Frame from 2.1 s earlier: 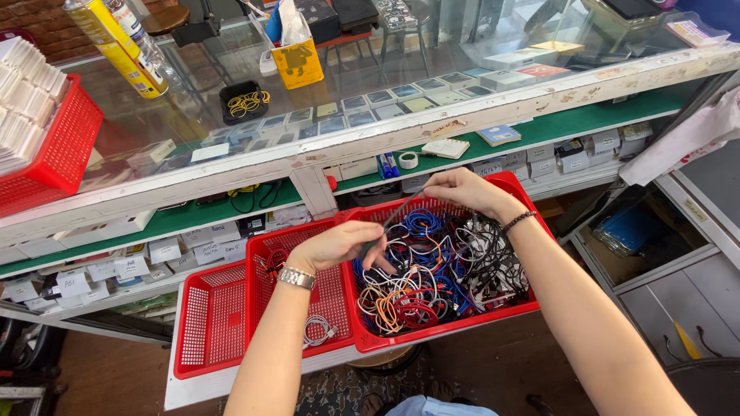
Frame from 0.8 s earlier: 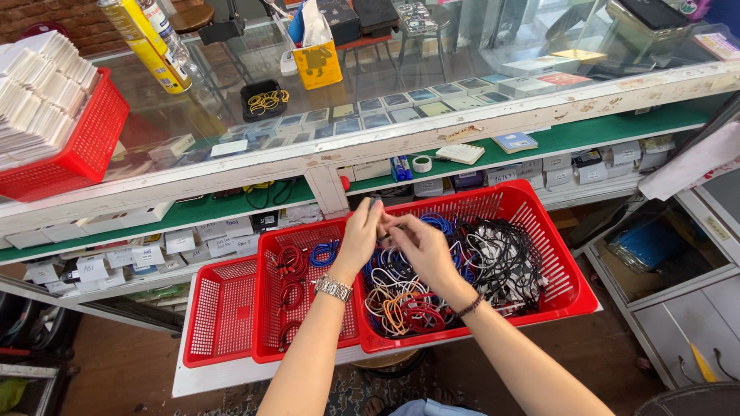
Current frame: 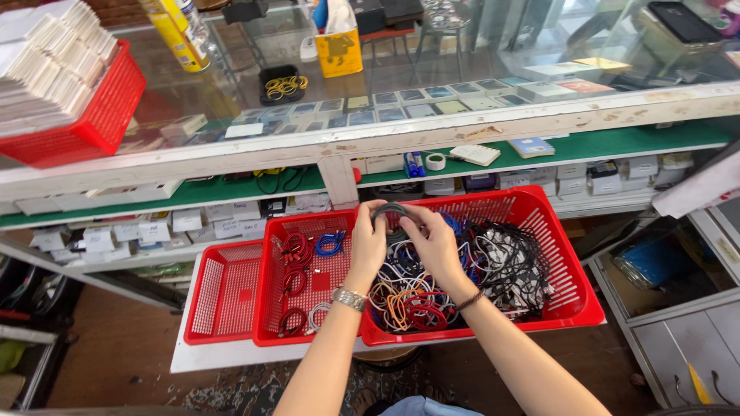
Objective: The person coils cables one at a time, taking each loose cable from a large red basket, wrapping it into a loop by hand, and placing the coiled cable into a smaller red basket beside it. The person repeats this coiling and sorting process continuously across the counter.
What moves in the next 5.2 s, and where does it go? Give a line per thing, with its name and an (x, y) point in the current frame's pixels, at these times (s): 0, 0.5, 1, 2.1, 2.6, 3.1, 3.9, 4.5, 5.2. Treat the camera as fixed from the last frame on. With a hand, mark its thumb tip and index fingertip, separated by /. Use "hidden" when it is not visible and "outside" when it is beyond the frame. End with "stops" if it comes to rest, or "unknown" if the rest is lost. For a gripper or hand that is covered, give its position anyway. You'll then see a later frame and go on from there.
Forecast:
dark gray cable: (393, 217) (319, 249) (278, 312) (291, 317) stops
black cable: hidden hidden hidden (408, 224) (425, 202) (434, 194) (454, 198) (474, 216) (383, 221)
left hand: (382, 216)/(385, 210) (294, 247)/(300, 239) (280, 301)/(285, 297) (393, 219)/(400, 217) (382, 212)/(389, 208) (419, 219)/(405, 192) (465, 249)/(466, 244) (351, 209)/(358, 205) (348, 193)/(366, 191)
right hand: (402, 224)/(402, 211) (341, 240)/(334, 239) (288, 301)/(287, 303) (416, 216)/(420, 212) (475, 180)/(469, 182) (464, 187)/(451, 189) (471, 170)/(471, 182) (618, 166)/(604, 164) (404, 226)/(397, 228)

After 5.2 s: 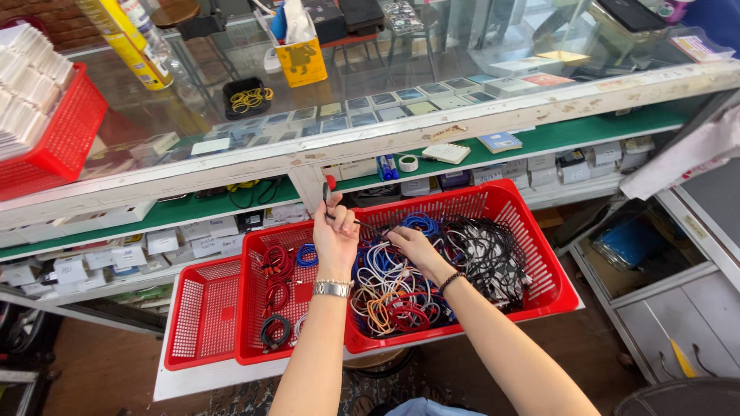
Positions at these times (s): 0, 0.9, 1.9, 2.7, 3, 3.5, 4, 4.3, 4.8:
black cable: (361, 225) (398, 199) (386, 201) (342, 211) (357, 212) (343, 192) (350, 175) (384, 214) (352, 184)
left hand: (323, 200)/(340, 197) (382, 201)/(387, 200) (359, 199)/(369, 214) (313, 179)/(328, 177) (352, 206)/(363, 222) (349, 190)/(356, 203) (338, 157)/(354, 167) (374, 212)/(374, 228) (357, 180)/(368, 190)
right hand: (382, 228)/(376, 231) (421, 204)/(414, 221) (417, 178)/(411, 182) (357, 235)/(351, 245) (380, 193)/(381, 197) (371, 250)/(363, 254) (379, 218)/(369, 231) (416, 203)/(411, 207) (366, 292)/(369, 290)

